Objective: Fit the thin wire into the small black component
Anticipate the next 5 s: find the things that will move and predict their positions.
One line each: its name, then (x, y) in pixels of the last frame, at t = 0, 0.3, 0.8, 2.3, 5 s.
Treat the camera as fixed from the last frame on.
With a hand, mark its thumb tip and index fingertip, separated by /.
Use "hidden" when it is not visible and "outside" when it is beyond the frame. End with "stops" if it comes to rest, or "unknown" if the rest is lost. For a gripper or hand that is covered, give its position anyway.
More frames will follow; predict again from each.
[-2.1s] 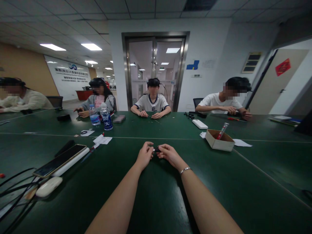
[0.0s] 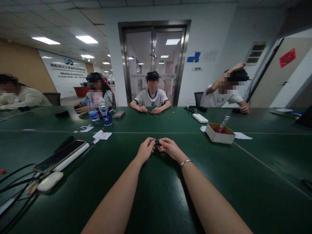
right hand: (158, 141)/(159, 141) (158, 141)/(159, 141) (158, 141)/(159, 141) (159, 140)/(160, 141) (160, 147)/(159, 145)

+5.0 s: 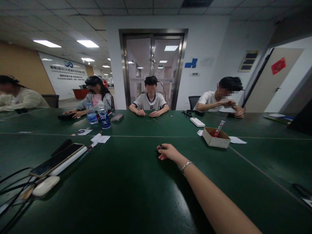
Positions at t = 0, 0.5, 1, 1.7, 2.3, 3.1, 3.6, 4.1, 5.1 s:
small black component with metal tip: (160, 148) (156, 145) (155, 143) stops
right hand: (157, 151)/(157, 149) (153, 148)/(153, 145) (151, 146)/(151, 144) (152, 146)/(152, 143) (155, 143)/(156, 140) (155, 144)/(156, 140) (155, 145)/(155, 140) (155, 142)/(156, 141) (155, 142)/(156, 141)

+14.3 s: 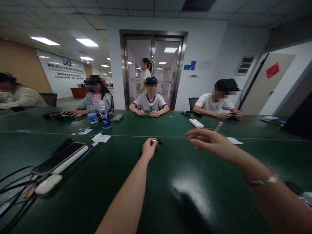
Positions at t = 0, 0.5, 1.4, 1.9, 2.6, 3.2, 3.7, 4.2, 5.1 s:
left hand: (156, 142)/(156, 140) (156, 141)/(157, 140) (153, 137)/(152, 140) (153, 137)/(152, 142) (152, 137)/(152, 144) (149, 136)/(151, 144) (148, 136)/(152, 145) (153, 138)/(153, 141) unknown
right hand: (193, 142)/(189, 138) (158, 139)/(157, 140) (158, 141)/(158, 138) (157, 141)/(158, 138) (157, 141)/(157, 138) (156, 142)/(156, 138) (155, 143)/(155, 138) (157, 139)/(158, 140) (157, 139)/(158, 141)

